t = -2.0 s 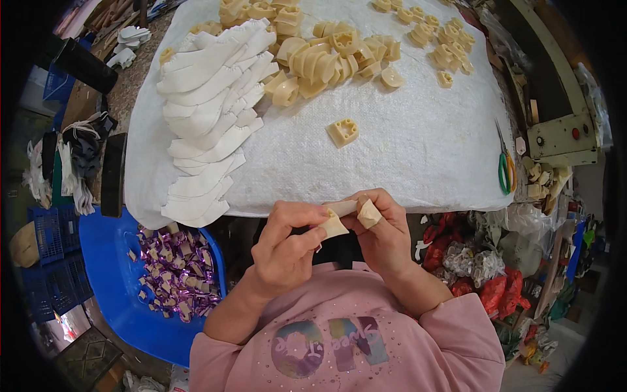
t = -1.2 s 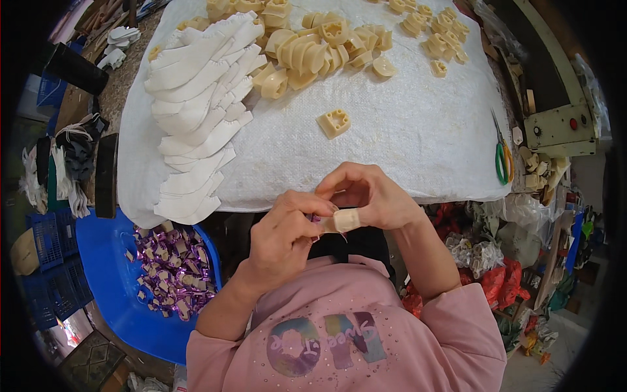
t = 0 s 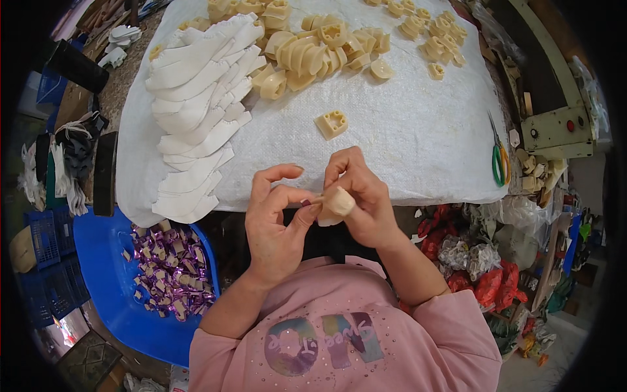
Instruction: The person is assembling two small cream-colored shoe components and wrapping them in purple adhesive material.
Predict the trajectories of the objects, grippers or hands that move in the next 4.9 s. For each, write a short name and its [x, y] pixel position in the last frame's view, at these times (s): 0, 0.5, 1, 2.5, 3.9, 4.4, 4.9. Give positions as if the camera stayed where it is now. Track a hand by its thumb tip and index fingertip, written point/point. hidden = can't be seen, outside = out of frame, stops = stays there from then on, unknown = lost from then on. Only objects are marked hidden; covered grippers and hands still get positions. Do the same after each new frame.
cream plastic heel block: [327, 216] [324, 199] [321, 223] [308, 200] [304, 204] [294, 199] [203, 228]
purple foil wrap with white backing: [313, 200] [307, 208] [307, 211] [307, 217] [304, 184] [292, 193] [199, 222]
left hand: [320, 206]/[312, 196] [306, 219]/[310, 174] [296, 214]/[309, 167] [318, 216]/[303, 178] [318, 198]/[295, 188] [296, 206]/[287, 194] [197, 236]/[189, 225]
right hand: [322, 206]/[332, 198] [322, 218]/[321, 179] [313, 194]/[303, 201] [327, 183]/[320, 184] [314, 191]/[303, 179] [300, 204]/[298, 187] [248, 194]/[237, 178]

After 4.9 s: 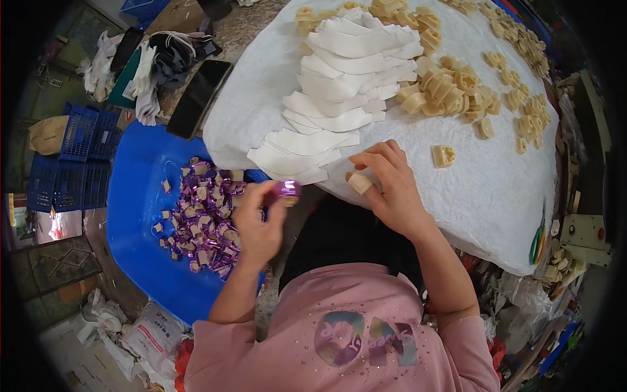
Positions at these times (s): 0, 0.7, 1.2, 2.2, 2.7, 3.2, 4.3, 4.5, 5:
small stack of white-backed wrap pieces: [294, 157] [288, 161] [294, 157] [315, 165] [367, 170] [399, 177] [398, 170] [397, 173] [394, 175]
left hand: [279, 200]/[275, 186] [273, 160]/[266, 141] [280, 174]/[276, 170] [311, 194]/[310, 179] [381, 211]/[378, 195] [408, 221]/[401, 210] [406, 211]/[397, 200] [405, 210]/[394, 202] [374, 188]/[372, 180]
right hand: [357, 183]/[354, 164] [304, 142]/[297, 129] [338, 147]/[316, 121] [363, 188]/[366, 169] [394, 214]/[384, 191] [411, 223]/[407, 208] [407, 217]/[408, 207] [404, 216]/[406, 210] [440, 174]/[447, 169]

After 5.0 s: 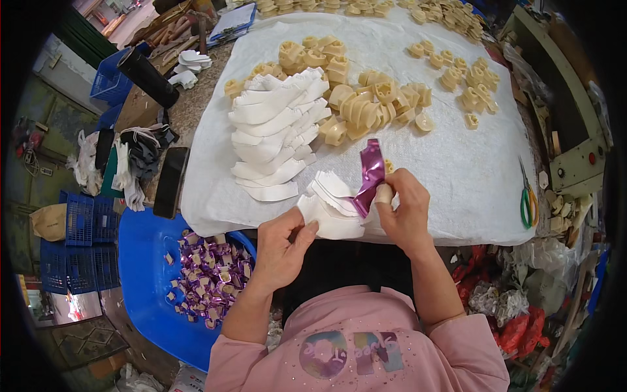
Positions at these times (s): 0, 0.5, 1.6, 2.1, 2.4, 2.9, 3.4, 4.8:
small stack of white-backed wrap pieces: [330, 208] [288, 196] stops
cream plastic heel block: [389, 167] [389, 167] [389, 167] [395, 168] [382, 213] [360, 235] [354, 231] hidden
purple foil wrap with white backing: [370, 176] [437, 149] [324, 212] [322, 204] [328, 212] [328, 219] [330, 221] [352, 236]
left hand: [315, 224]/[315, 217] [279, 211]/[285, 205] [341, 219]/[351, 206] [317, 204]/[330, 192] [317, 209]/[337, 197] [329, 224]/[355, 210] [328, 225]/[350, 216] [361, 241]/[351, 241]
right hand: [380, 190]/[383, 183] [435, 164]/[430, 164] [358, 225]/[357, 210] [403, 182]/[396, 157] [390, 217]/[388, 193] [361, 231]/[373, 224] [361, 231]/[367, 226] [366, 253]/[364, 250]

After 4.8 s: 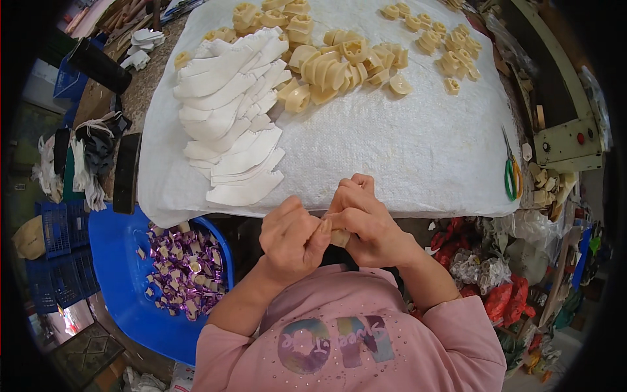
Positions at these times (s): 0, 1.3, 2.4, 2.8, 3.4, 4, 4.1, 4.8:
cream plastic heel block: hidden [339, 214] [336, 208] [343, 205] [317, 211] [334, 234] [333, 237] [316, 207]
purple foil wrap with white backing: [320, 216] [336, 206] [337, 199] [345, 199] [310, 212] [337, 249] [335, 251] [302, 204]
left hand: [331, 221]/[319, 222] [332, 225]/[333, 228] [343, 207]/[334, 196] [347, 206]/[337, 198] [312, 228]/[314, 184] [311, 224]/[323, 180] [316, 227]/[323, 184] [287, 202]/[301, 164]
right hand: [338, 233]/[336, 231] [352, 214]/[336, 206] [365, 204]/[350, 182] [351, 197]/[354, 190] [329, 225]/[324, 184] [323, 212]/[317, 213] [321, 220]/[316, 220] [329, 206]/[307, 182]

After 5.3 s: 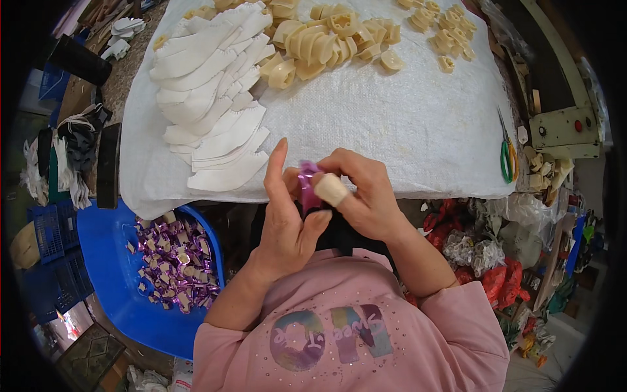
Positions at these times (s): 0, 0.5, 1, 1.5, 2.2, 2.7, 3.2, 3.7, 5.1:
small stack of white-backed wrap pieces: [229, 156] [229, 156] [229, 156] [229, 156] [229, 156] [229, 156] [228, 143] [237, 143] [231, 140]
cream plastic heel block: [315, 190] [316, 202] [317, 197] [308, 192] [300, 194] [136, 249] hidden hidden hidden
purple foil wrap with white backing: [308, 186] [312, 217] [315, 176] [309, 170] [297, 188] [136, 243] hidden hidden hidden
purple foil wrap with white backing: hidden hidden hidden hidden hidden hidden [219, 167] [301, 122] [277, 157]
left hand: [326, 212]/[286, 144] [319, 210]/[316, 178] [335, 200]/[310, 180] [325, 189]/[296, 177] [296, 207]/[290, 188] [142, 253]/[132, 247] [192, 195]/[183, 179] [207, 171]/[205, 153] [260, 161]/[282, 139]
right hand: [318, 183]/[320, 175] [326, 182]/[329, 186] [331, 174]/[318, 177] [322, 176]/[309, 170] [299, 213]/[308, 184] [266, 187]/[254, 167] [238, 179]/[232, 172] [316, 119]/[313, 117] [393, 74]/[402, 65]

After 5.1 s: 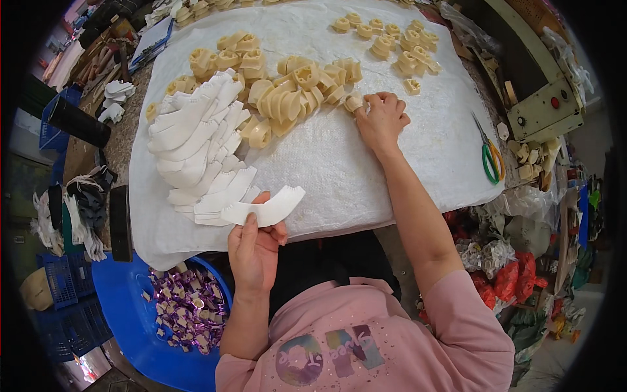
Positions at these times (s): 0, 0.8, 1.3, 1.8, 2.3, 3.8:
cream plastic heel block: [355, 104] [294, 243] [290, 237] [287, 228] [294, 230] [307, 245]
purple foil wrap with white backing: [265, 210] [259, 230] [262, 236] [273, 233] [287, 238] [310, 234]
left hand: [251, 215]/[267, 193] [263, 236]/[282, 218] [263, 239]/[280, 215] [270, 237]/[274, 226] [283, 241]/[281, 223] [301, 254]/[298, 255]
right hand: [361, 109]/[369, 98] [305, 233]/[301, 230] [303, 229]/[298, 223] [310, 235]/[302, 232] [311, 234]/[303, 232] [333, 231]/[315, 232]

